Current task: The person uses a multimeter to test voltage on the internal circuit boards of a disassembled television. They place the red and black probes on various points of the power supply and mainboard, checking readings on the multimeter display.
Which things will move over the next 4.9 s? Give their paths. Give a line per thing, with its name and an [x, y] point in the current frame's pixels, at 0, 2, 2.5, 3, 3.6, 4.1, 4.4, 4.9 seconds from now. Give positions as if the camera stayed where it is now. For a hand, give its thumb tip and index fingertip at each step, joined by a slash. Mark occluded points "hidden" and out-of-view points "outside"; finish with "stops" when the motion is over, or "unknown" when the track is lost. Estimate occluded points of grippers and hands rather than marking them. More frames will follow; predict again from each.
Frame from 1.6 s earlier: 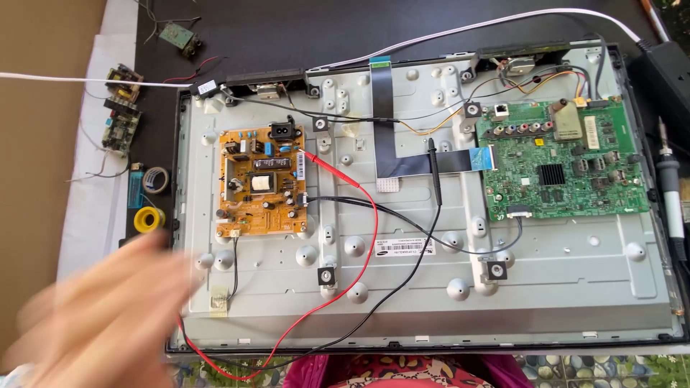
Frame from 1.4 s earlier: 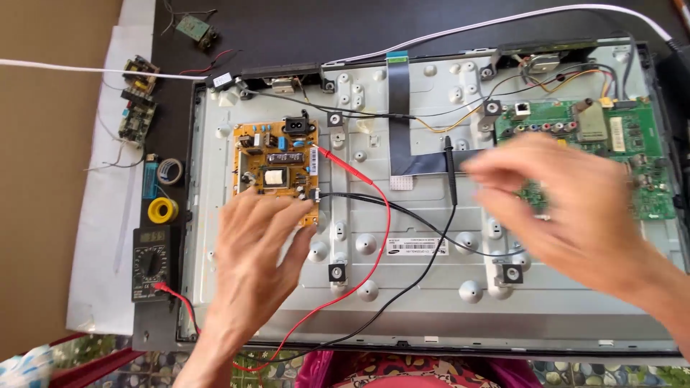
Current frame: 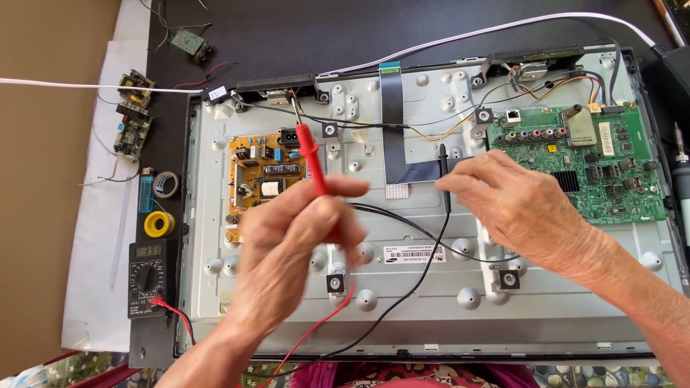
red multimeter probe: [316, 172] [305, 205] [284, 223] [293, 234] stops
black multimeter probe: [444, 176] [615, 151] [575, 192] [577, 199] [566, 205] [566, 222] [563, 228] [574, 259]
left hand: [329, 202]/[363, 189] [320, 201]/[328, 191] [299, 220]/[303, 211] [303, 231]/[306, 221] stops
right hand: [476, 179]/[444, 182] [615, 163]/[612, 151] [561, 185]/[574, 185] [566, 194]/[579, 193] [552, 200]/[556, 197] [554, 223]/[556, 214] [554, 226]/[555, 221] [553, 251]/[569, 246]

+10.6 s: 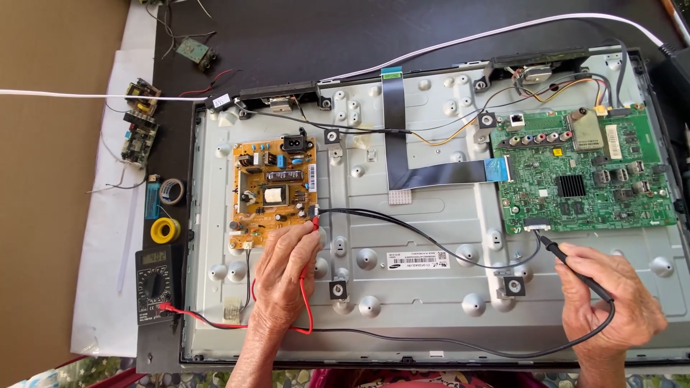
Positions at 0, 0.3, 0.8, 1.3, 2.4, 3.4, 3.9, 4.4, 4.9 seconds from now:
black multimeter probe: [576, 267] [576, 269] [577, 269] [580, 271] [575, 269] [575, 269] [577, 267] [582, 268] [583, 299]
right hand: [561, 258]/[574, 260] [563, 260]/[576, 262] [564, 259]/[577, 262] [566, 260]/[578, 263] [561, 260]/[574, 264] [560, 258]/[574, 261] [564, 257]/[577, 261] [568, 257]/[581, 259] [564, 288]/[579, 288]

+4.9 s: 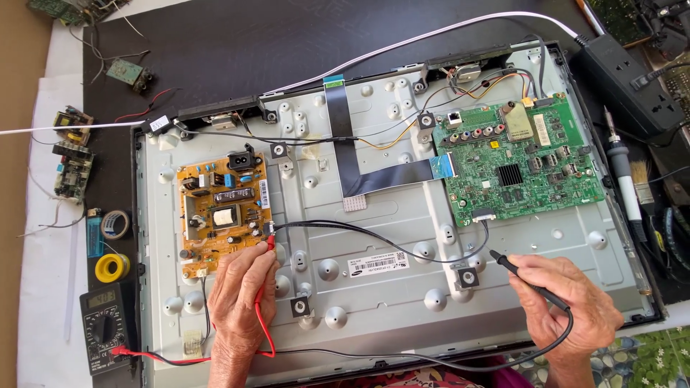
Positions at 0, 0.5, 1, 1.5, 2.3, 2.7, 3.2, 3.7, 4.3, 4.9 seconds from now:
black multimeter probe: [528, 280] [539, 282] [516, 283] [504, 266] [506, 261] [516, 268] [516, 268] [517, 271] [527, 283] [518, 273]
right hand: [512, 271]/[524, 270] [529, 274]/[536, 269] [493, 267]/[497, 262] [479, 250]/[483, 246] [490, 247]/[489, 253] [494, 247]/[498, 252] [496, 248]/[498, 254] [505, 251]/[501, 253] [509, 257]/[505, 258] [500, 251]/[497, 253]

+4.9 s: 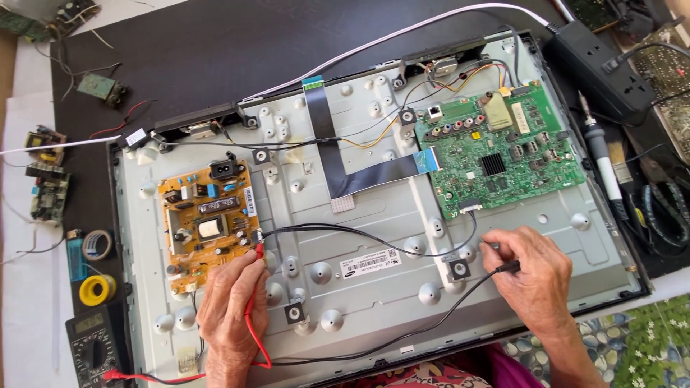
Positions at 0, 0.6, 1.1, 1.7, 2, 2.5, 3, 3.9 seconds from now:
red multimeter probe: [254, 282] [254, 283] [255, 282] [253, 282] [253, 280] [238, 290] [164, 354] outside
black multimeter probe: [507, 262] [518, 266] [572, 319] [423, 129] [393, 120] [394, 126] [390, 48] [432, 26]
left hand: [265, 271]/[262, 261] [264, 271]/[261, 262] [265, 271]/[261, 262] [262, 271]/[260, 262] [260, 271]/[260, 261] [251, 284]/[246, 274] [184, 344]/[183, 331] outside
right hand: [488, 241]/[485, 243] [495, 246]/[492, 245] [521, 311]/[496, 297] [389, 133]/[389, 117] [375, 127]/[365, 115] [363, 131]/[372, 128] [336, 40]/[357, 62] [413, 32]/[414, 13]

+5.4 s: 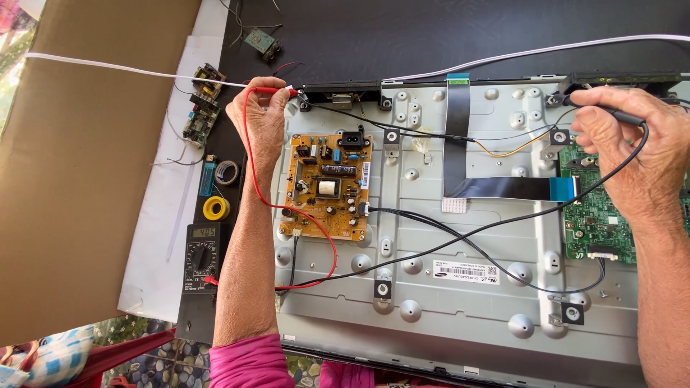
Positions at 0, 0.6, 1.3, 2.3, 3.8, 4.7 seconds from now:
black multimeter probe: [606, 110] [601, 111] [602, 113] [606, 112] [603, 104] [641, 102]
right hand: [587, 103]/[579, 98] [584, 105]/[575, 99] [585, 106]/[577, 99] [595, 104]/[581, 98] [593, 106]/[585, 93] [624, 97]/[629, 97]

